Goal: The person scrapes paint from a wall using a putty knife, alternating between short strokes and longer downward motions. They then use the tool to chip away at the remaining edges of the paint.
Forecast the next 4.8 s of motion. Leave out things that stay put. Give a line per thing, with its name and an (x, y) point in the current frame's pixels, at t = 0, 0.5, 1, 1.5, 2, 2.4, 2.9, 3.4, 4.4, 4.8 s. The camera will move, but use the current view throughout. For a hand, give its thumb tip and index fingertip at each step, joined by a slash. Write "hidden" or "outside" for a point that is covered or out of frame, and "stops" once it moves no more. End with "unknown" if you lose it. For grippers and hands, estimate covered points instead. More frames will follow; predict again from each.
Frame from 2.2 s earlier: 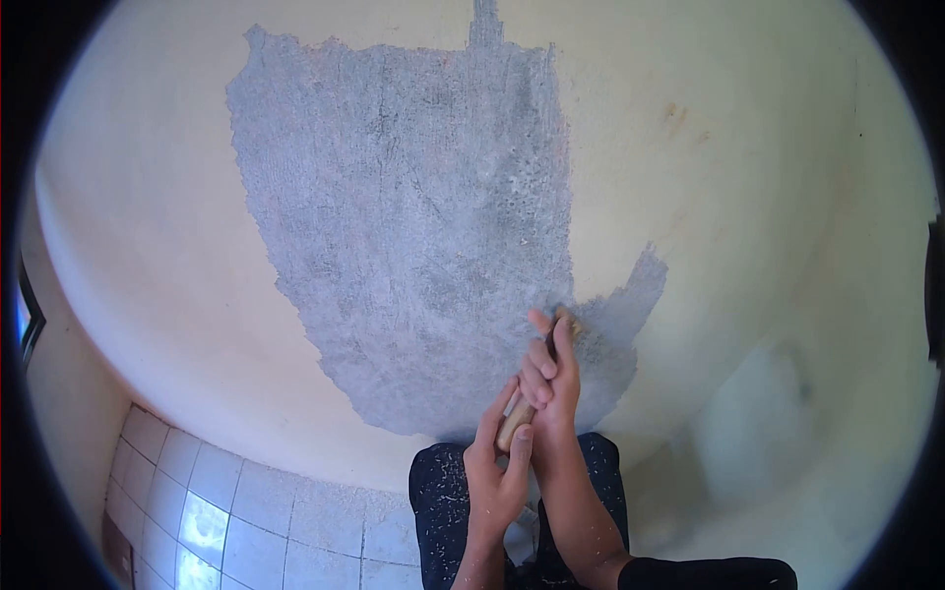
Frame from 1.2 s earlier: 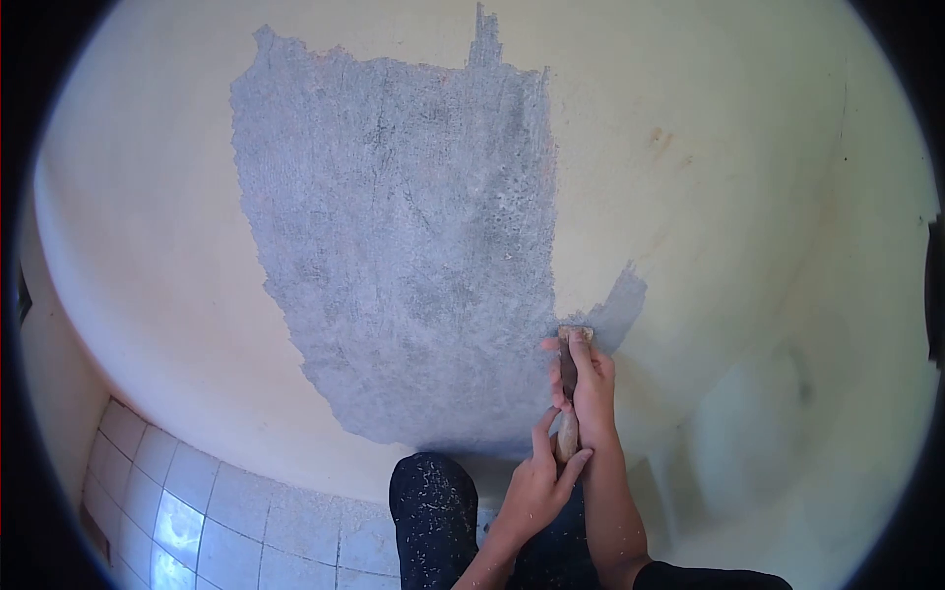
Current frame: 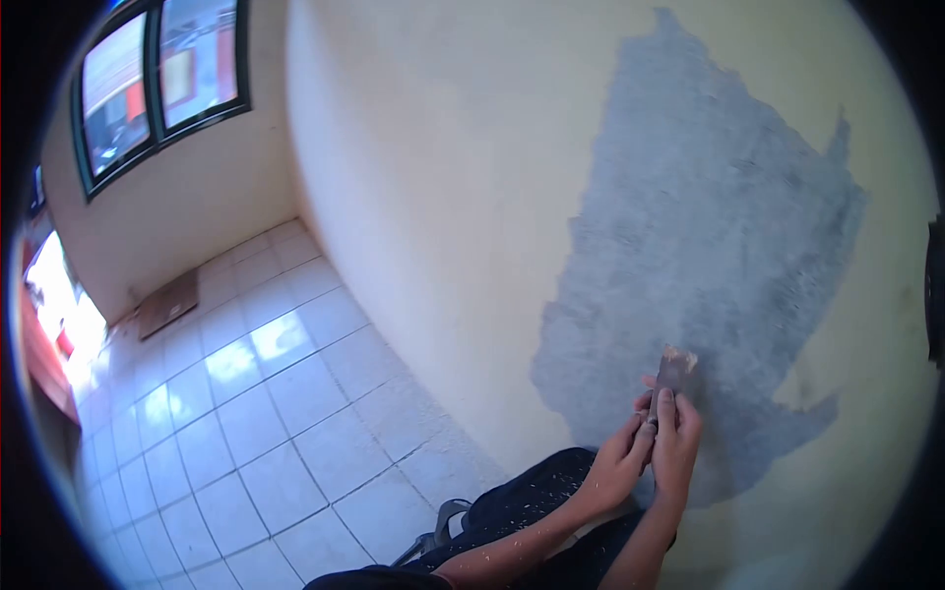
wooden-handled metal putty knife: (659, 407) (657, 424) (704, 463) (722, 456) (720, 497) (745, 494) (719, 482) (724, 480) (763, 490) (756, 473)
left hand: (649, 428)/(656, 420) (662, 443)/(666, 390) (699, 474)/(722, 442) (726, 460)/(743, 422) (720, 499)/(717, 498) (726, 515)/(732, 498) (698, 506)/(715, 466) (696, 508)/(712, 466) (664, 495)/(691, 467) (630, 477)/(648, 465)
right hand: (664, 393)/(644, 390) (669, 453)/(656, 436) (653, 475)/(640, 462) (666, 484)/(653, 471) (732, 507)/(728, 478) (790, 462)/(773, 452) (747, 455)/(720, 442) (741, 463)/(772, 446) (762, 480)/(795, 453) (755, 460)/(781, 435)

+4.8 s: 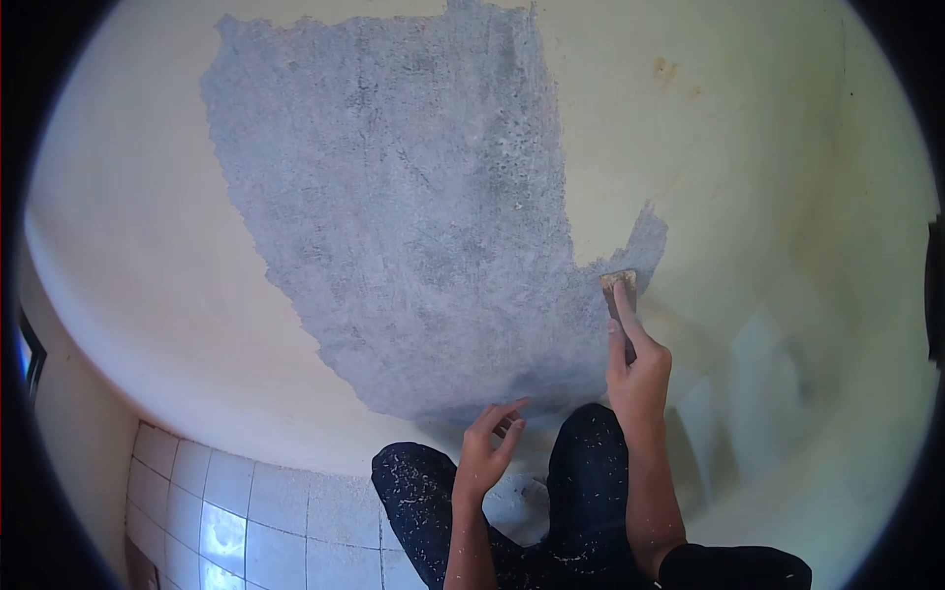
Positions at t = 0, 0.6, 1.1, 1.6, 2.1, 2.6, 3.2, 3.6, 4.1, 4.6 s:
wooden-handled metal putty knife: (628, 333) (626, 326) (631, 318) (629, 315) (644, 301) (657, 287) (660, 284) (660, 282) (661, 281) (611, 383)
left hand: (520, 423)/(526, 401) (528, 426)/(531, 406) (529, 427)/(530, 409) (539, 428)/(540, 410) (542, 428)/(544, 413) (549, 432)/(551, 418) (546, 427)/(548, 412) (552, 424)/(555, 408) (582, 431)/(585, 417) (599, 418)/(609, 412)
right hand: (615, 323)/(621, 284) (620, 315)/(621, 277) (622, 311)/(625, 271) (618, 317)/(624, 274) (631, 306)/(638, 260) (643, 296)/(653, 251) (647, 300)/(648, 251) (655, 305)/(641, 257) (649, 302)/(641, 260) (611, 369)/(624, 334)

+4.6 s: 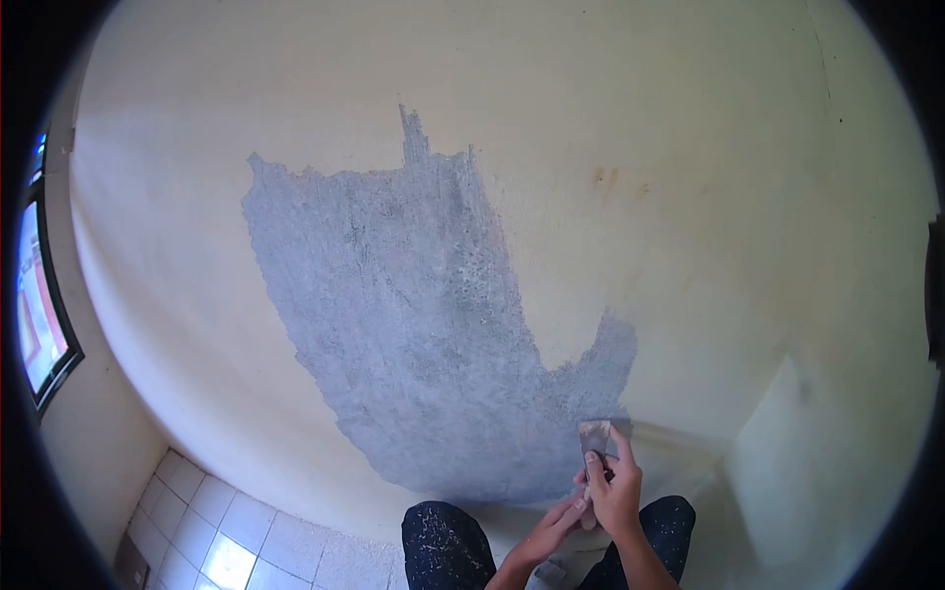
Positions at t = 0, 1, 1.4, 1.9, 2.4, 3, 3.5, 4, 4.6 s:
wooden-handled metal putty knife: (595, 472) (556, 434) (555, 428) (555, 435) (562, 395) (565, 419) (561, 434) (562, 421) (555, 421)
left hand: (582, 503)/(596, 498) (562, 463)/(527, 422) (554, 455)/(541, 412) (544, 457)/(540, 419) (554, 429)/(547, 388) (561, 447)/(552, 407) (555, 456)/(547, 417) (559, 450)/(549, 410) (552, 450)/(540, 412)
right hand: (591, 459)/(608, 427) (565, 384)/(537, 393) (566, 376)/(539, 397) (567, 383)/(540, 402) (574, 344)/(545, 369) (573, 368)/(548, 393) (568, 379)/(545, 406) (569, 367)/(546, 396) (560, 373)/(539, 399)

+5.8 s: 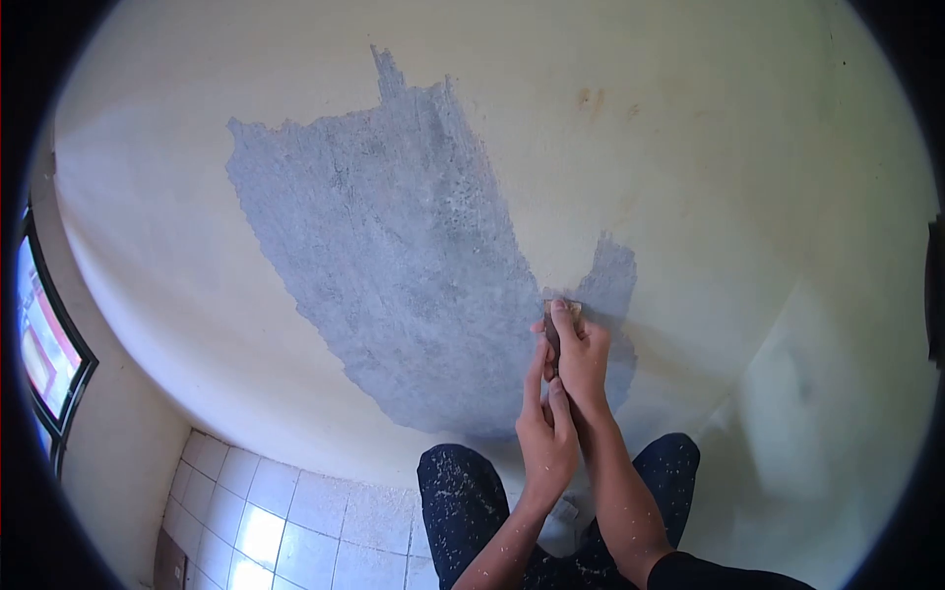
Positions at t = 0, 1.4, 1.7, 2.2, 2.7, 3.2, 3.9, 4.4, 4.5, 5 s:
wooden-handled metal putty knife: (557, 358) (548, 339) (555, 344) (573, 352) (588, 344) (582, 375) (580, 360) (589, 352) (589, 357) (585, 348)
left hand: (553, 386)/(541, 346) (546, 371)/(537, 327) (553, 373)/(544, 328) (569, 382)/(559, 340) (586, 375)/(570, 332) (578, 396)/(565, 357) (577, 386)/(564, 344) (588, 379)/(577, 338) (591, 382)/(582, 340) (589, 375)/(576, 334)
right hand: (557, 304)/(538, 332) (554, 280)/(531, 309) (564, 282)/(541, 311) (578, 290)/(558, 320) (594, 289)/(572, 313) (586, 327)/(561, 345) (583, 313)/(556, 336) (590, 296)/(565, 331) (593, 305)/(568, 337) (590, 291)/(566, 328)

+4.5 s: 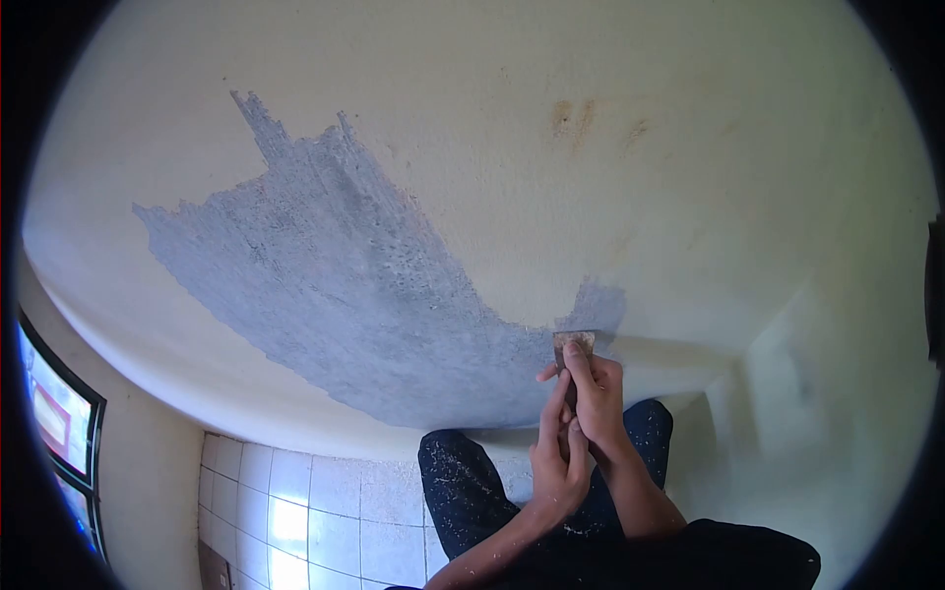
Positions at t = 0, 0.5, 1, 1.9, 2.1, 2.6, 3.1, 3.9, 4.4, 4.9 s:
wooden-handled metal putty knife: (570, 398) (565, 390) (562, 397) (554, 396) (551, 392) (545, 404) (540, 424) (526, 447) (577, 399) (585, 373)
left hand: (572, 422)/(562, 377) (569, 415)/(556, 372) (563, 418)/(552, 375) (553, 420)/(544, 378) (553, 412)/(543, 369) (544, 422)/(532, 382) (536, 445)/(502, 407) (509, 459)/(521, 467) (570, 382)/(587, 408) (578, 357)/(597, 364)
right hand: (574, 343)/(547, 376) (570, 331)/(544, 369) (563, 338)/(539, 377) (554, 342)/(532, 379) (553, 331)/(531, 372) (544, 346)/(525, 385) (546, 405)/(521, 413) (548, 436)/(512, 424) (581, 345)/(542, 375) (588, 322)/(557, 367)

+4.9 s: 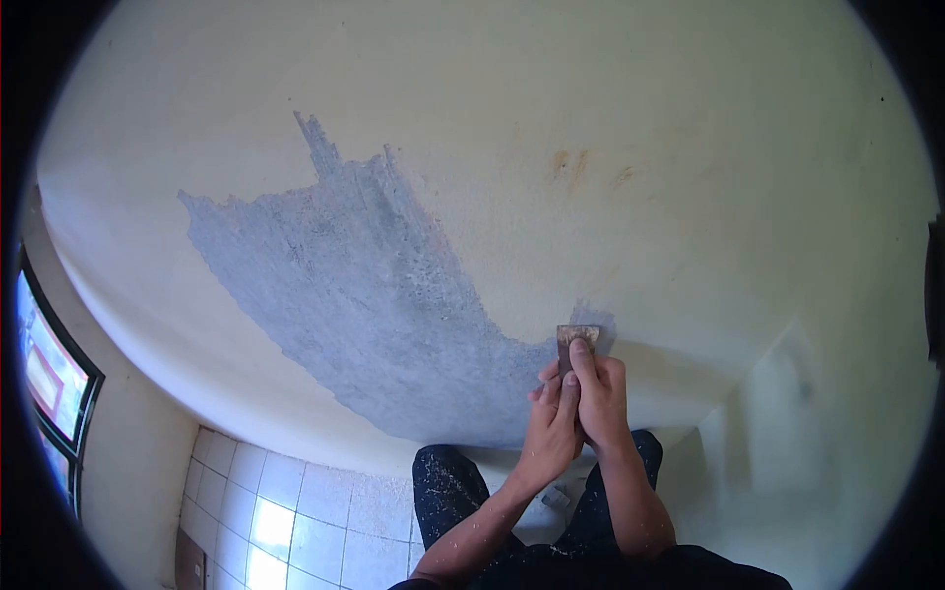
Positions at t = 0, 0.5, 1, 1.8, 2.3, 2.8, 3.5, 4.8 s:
wooden-handled metal putty knife: (574, 388) (570, 404) (577, 374) (577, 390) (575, 392) (580, 378) (581, 350) (580, 392)
left hand: (569, 373)/(587, 382) (569, 400)/(564, 380) (572, 370)/(581, 365) (573, 373)/(582, 382) (570, 379)/(583, 390) (577, 368)/(586, 364) (579, 369)/(587, 347) (577, 363)/(590, 365)
right hand: (579, 340)/(549, 381) (572, 358)/(547, 394) (577, 329)/(549, 368) (577, 338)/(551, 375) (578, 339)/(551, 378) (581, 326)/(553, 366) (583, 308)/(565, 346) (588, 323)/(562, 351)

